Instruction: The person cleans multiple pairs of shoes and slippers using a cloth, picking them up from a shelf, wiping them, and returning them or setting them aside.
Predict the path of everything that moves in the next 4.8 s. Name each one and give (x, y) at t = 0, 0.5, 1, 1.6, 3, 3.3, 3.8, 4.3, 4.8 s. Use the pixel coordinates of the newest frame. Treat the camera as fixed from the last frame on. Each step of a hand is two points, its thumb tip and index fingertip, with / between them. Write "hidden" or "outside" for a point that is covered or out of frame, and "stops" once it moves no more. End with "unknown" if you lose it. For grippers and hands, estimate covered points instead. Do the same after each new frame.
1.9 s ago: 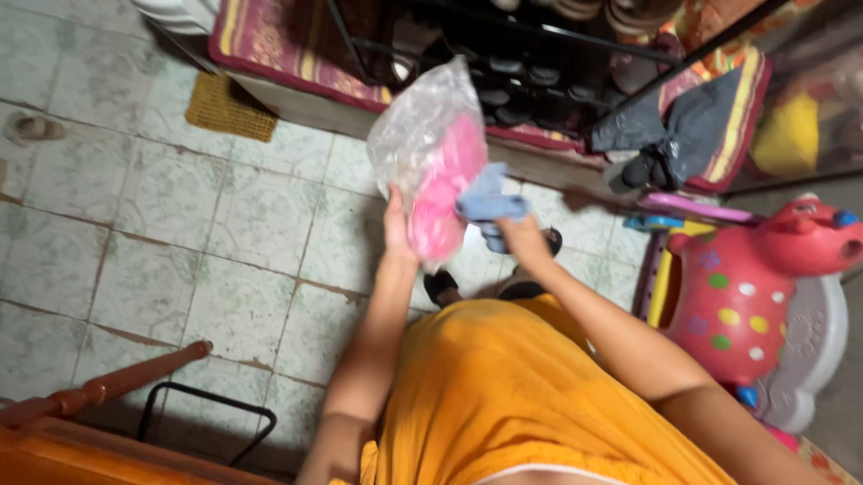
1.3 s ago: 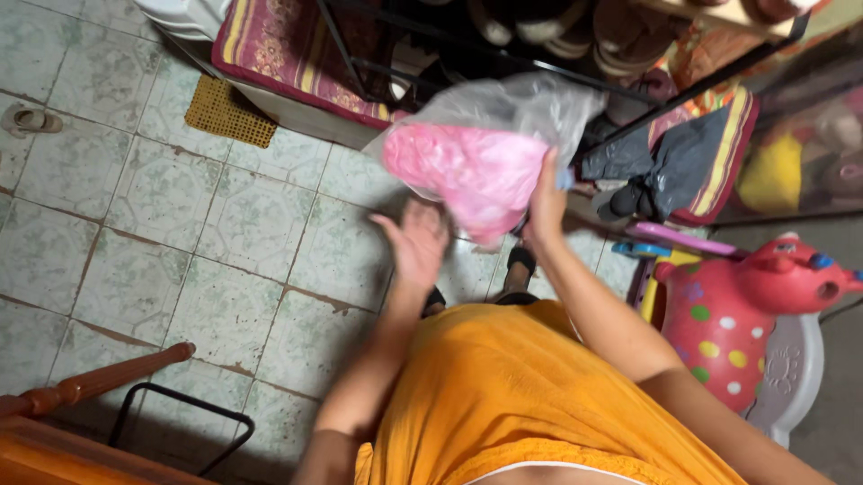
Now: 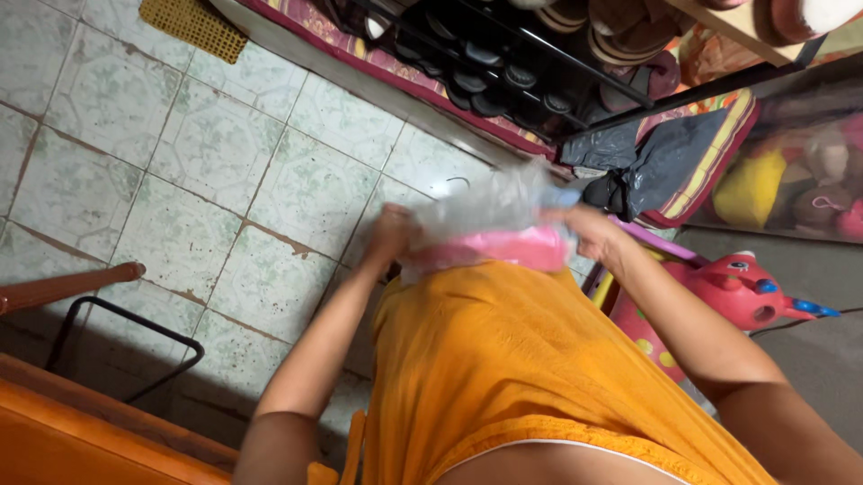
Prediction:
pink footwear in clear plastic bag: (485, 229) (515, 257) (463, 189) (445, 63) (398, 67) outside hidden hidden hidden
light blue cloth: (560, 199) (573, 236) (546, 215) (459, 167) (368, 166) (334, 61) outside (412, 14) (440, 22)
dark shoe with beige sole: (520, 9) (520, 9) (520, 9) (520, 9) (520, 9) (520, 9) (520, 9) (520, 9) (504, 18)
left hand: (420, 225)/(411, 218) (449, 275)/(458, 264) (395, 163)/(398, 163) outside outside outside outside outside outside
right hand: (539, 212)/(533, 206) (567, 259)/(568, 216) (531, 219)/(527, 183) (479, 134)/(485, 118) (395, 144)/(411, 133) (366, 45)/(382, 37) outside outside outside

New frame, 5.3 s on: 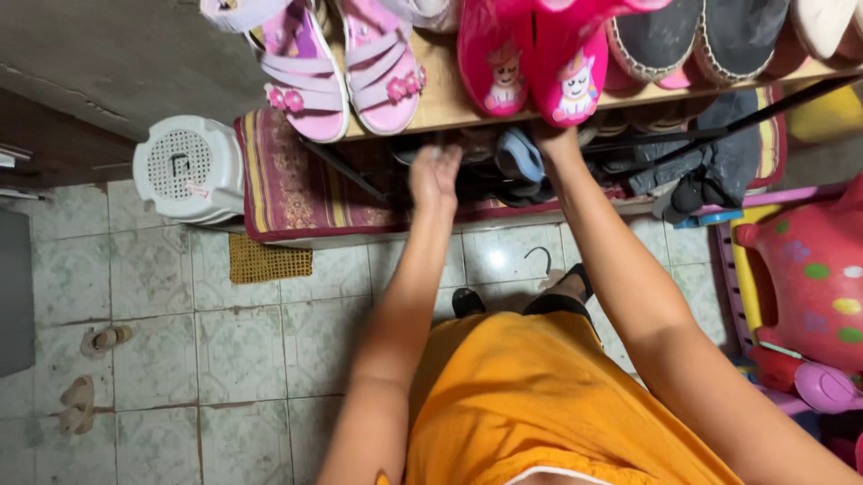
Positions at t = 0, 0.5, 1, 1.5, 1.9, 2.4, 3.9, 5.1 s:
light blue cloth: (520, 155) (527, 161) (529, 155) (515, 148) (523, 158) (533, 152) (766, 222) (622, 180)
maroon slipper: hidden hidden hidden hidden hidden hidden (634, 129) (636, 206)
black shoe with gray sole: (411, 148) (400, 136) (418, 141) (414, 132) (408, 134) (459, 116) stops
dark shoe with beige sole: (580, 135) (584, 115) hidden hidden hidden hidden hidden (557, 59)
left hand: (429, 144)/(438, 141) (403, 135)/(419, 140) (412, 140)/(425, 141) (417, 130)/(425, 131) (408, 137)/(417, 143) (435, 147)/(437, 159) (634, 152)/(629, 153) (625, 274)/(609, 229)
right hand: (517, 105)/(522, 92) (525, 126)/(549, 102) (524, 102)/(530, 112) (504, 101)/(523, 89) (509, 116)/(523, 99) (519, 148)/(541, 123) (785, 222)/(765, 216) (648, 196)/(661, 187)

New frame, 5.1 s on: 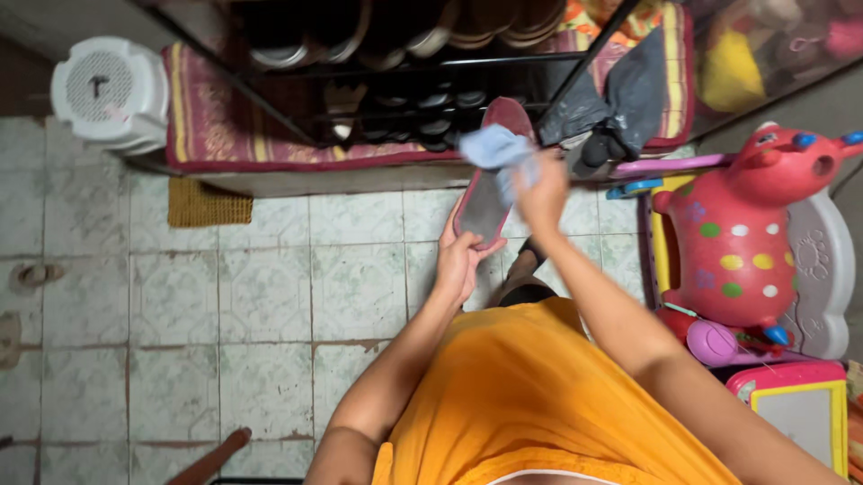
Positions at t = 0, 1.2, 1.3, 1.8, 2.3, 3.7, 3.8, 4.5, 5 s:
light blue cloth: (499, 155) (436, 91) (416, 142) (394, 137) (370, 146) (377, 196) (388, 197) (472, 145) (450, 215)
maroon slipper: (492, 175) (437, 211) (413, 203) (392, 186) (330, 161) (285, 141) (288, 150) (405, 153) (412, 95)
left hand: (477, 242)/(470, 198) (458, 218)/(458, 182) (443, 210)/(444, 180) (417, 195)/(423, 170) (319, 161)/(386, 139) (283, 158)/(327, 123) (288, 169)/(322, 136) (370, 182)/(366, 179) (377, 192)/(375, 191)
right hand: (522, 173)/(536, 164) (457, 136)/(447, 112) (449, 160)/(433, 144) (409, 181)/(397, 164) (385, 197)/(361, 179) (369, 183)/(375, 149) (381, 178)/(387, 155) (480, 131)/(473, 116) (451, 192)/(453, 208)

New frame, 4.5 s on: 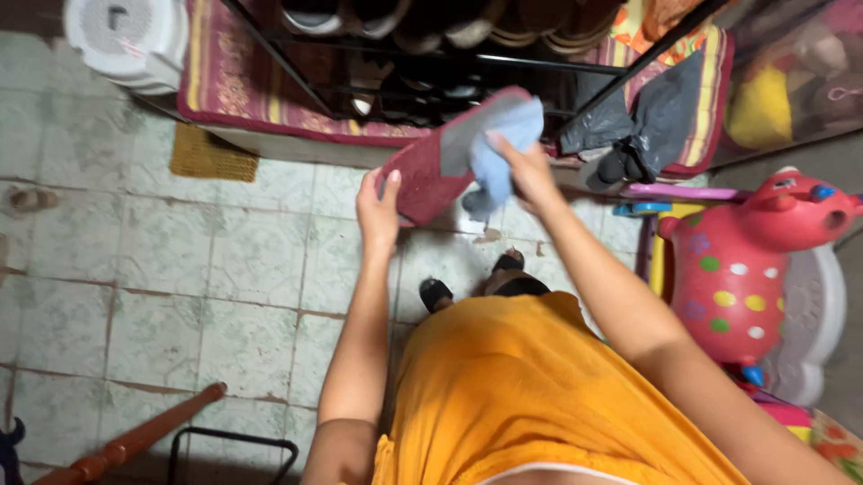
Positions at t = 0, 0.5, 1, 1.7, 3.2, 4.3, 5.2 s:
light blue cloth: (502, 151) (469, 219) (568, 185) (587, 245) (701, 221) (660, 258) (593, 228)
maroon slipper: (445, 159) (467, 103) (494, 42) (529, 51) stops
stack of insoles: (661, 119) (661, 119) (661, 119) (661, 119) (702, 168) (616, 217) (554, 216)
left hand: (394, 175)/(390, 171) (400, 187)/(396, 184) (417, 51)/(402, 46) (522, 198)/(507, 188) (690, 144)/(685, 153) (668, 217)/(654, 185) (568, 243)/(549, 231)
right hand: (513, 139)/(508, 121) (474, 197)/(473, 212) (577, 171)/(567, 171) (633, 229)/(609, 231) (728, 197)/(723, 177) (668, 202)/(657, 197) (584, 226)/(582, 178)

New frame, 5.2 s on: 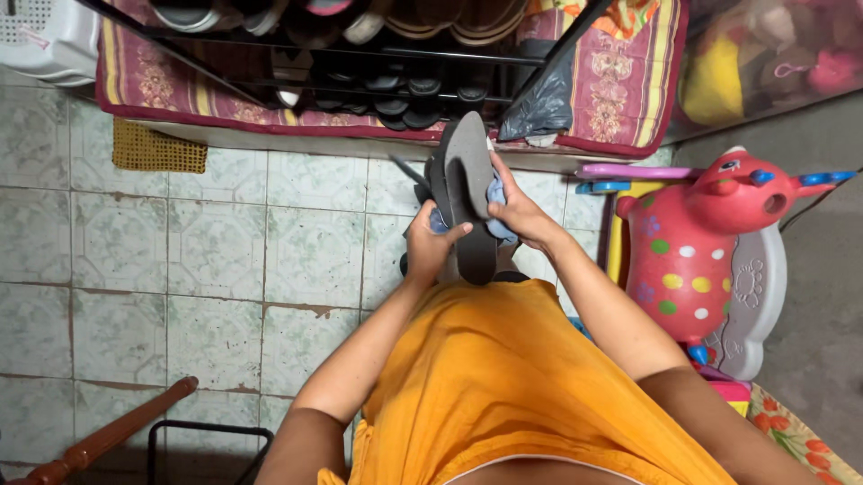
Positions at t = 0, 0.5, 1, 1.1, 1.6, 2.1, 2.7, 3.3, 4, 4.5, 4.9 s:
light blue cloth: (499, 209) (448, 208) (610, 213) (610, 197) (638, 123) (621, 113) (630, 133) (483, 153) hidden hidden hidden
stack of insoles: (465, 195) (498, 187) (571, 197) (582, 178) (597, 117) (578, 146) (538, 184) (346, 190) (329, 196) (376, 165) (361, 164)
left hand: (471, 225)/(453, 212) (480, 236)/(474, 216) (555, 194)/(562, 188) (571, 188)/(578, 177) (582, 142)/(587, 137) (574, 154)/(585, 156) (535, 200)/(529, 177) (363, 203)/(370, 187) (370, 206)/(372, 183) (402, 204)/(383, 174) (355, 182)/(347, 166)
right hand: (485, 207)/(492, 154) (510, 189)/(510, 173) (593, 195)/(585, 188) (601, 185)/(606, 177) (639, 153)/(644, 124) (623, 173)/(600, 150) (645, 123)/(651, 98) (455, 130)/(457, 133) (377, 186)/(369, 158) (378, 158)/(380, 116) (434, 129)/(433, 98)

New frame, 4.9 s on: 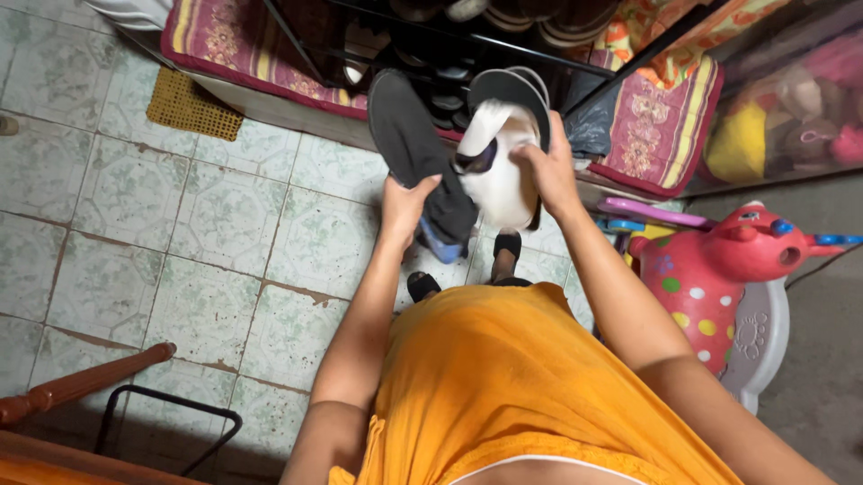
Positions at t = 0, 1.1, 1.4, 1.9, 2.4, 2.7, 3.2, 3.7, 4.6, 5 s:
light blue cloth: hidden hidden hidden (542, 141) (539, 103) (426, 154) (425, 99) (427, 99) (450, 162) (416, 224)
stack of insoles: (452, 162) (516, 156) (471, 161) (465, 150) (439, 150) (413, 141) (413, 138) (432, 178) (357, 155) (365, 173)
left hand: (433, 178)/(426, 162) (414, 144)/(425, 148) (468, 141)/(446, 121) (457, 163)/(469, 163) (434, 153)/(433, 151) (408, 144)/(414, 149) (406, 152)/(407, 145) (423, 182)/(421, 181) (360, 161)/(354, 161) (360, 174)/(355, 174)
right hand: (523, 147)/(529, 120) (532, 132)/(533, 122) (481, 152)/(484, 141) (554, 95)/(557, 93) (551, 65)/(527, 53) (437, 168)/(431, 122) (426, 126)/(436, 92) (425, 131)/(432, 108) (441, 161)/(446, 155) (426, 246)/(420, 228)

